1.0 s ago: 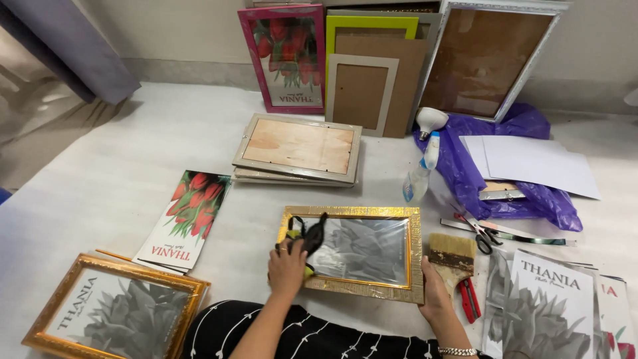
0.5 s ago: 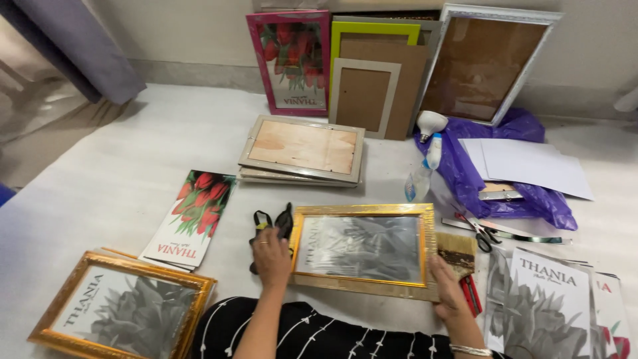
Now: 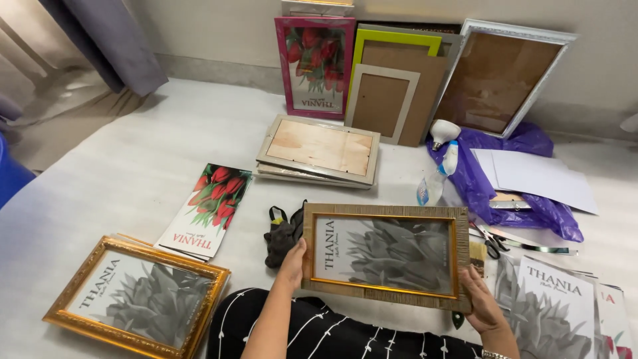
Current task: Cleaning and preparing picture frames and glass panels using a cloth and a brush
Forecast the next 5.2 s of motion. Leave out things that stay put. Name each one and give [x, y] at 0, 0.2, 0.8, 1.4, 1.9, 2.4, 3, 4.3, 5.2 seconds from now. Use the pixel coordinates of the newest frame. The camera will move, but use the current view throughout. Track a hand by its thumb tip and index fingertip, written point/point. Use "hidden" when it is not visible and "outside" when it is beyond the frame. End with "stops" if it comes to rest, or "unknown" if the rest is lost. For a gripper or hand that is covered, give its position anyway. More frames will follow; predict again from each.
gold-fronted picture frame with grey tulip print: [385, 255] [382, 258] [385, 264] [391, 275] [348, 284] [281, 288] [165, 299] [153, 301] [144, 275]
left hand: [303, 240]/[305, 242] [302, 241]/[303, 240] [292, 236]/[304, 232] [287, 237]/[302, 255] [204, 255]/[234, 265] [157, 310]/[165, 304] [49, 282]/[56, 281] [112, 268]/[84, 262] [280, 228]/[271, 210]
right hand: [463, 273]/[454, 259] [454, 280]/[448, 274] [453, 292]/[448, 280] [453, 287]/[446, 287] [423, 281]/[420, 288] [339, 268]/[343, 269] [188, 323]/[200, 306] [189, 307]/[217, 288] [367, 239]/[361, 241]

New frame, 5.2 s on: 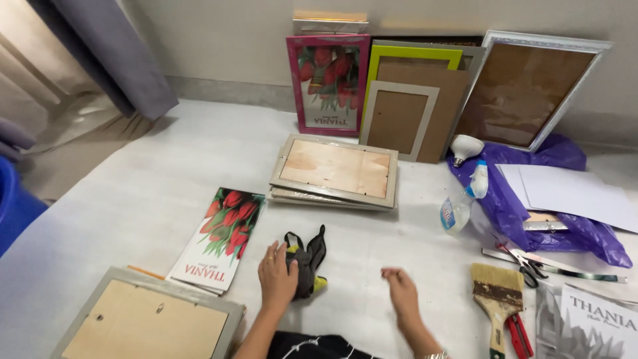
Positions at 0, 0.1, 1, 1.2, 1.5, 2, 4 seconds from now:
beige picture frame with stained wooden backing: [336, 169] [336, 169] [346, 173] [359, 187] [398, 247] [391, 280] [396, 273]
left hand: [294, 264]/[284, 245] [292, 235]/[282, 217] [278, 184]/[276, 183] [287, 203]/[283, 199] [310, 264]/[310, 258] [314, 298]/[313, 292] [344, 306]/[337, 299]
right hand: [389, 275]/[382, 277] [399, 235]/[393, 234] [409, 200]/[414, 190] [432, 222]/[438, 209] [486, 296]/[484, 279] [470, 327]/[470, 308] [464, 342]/[467, 346]

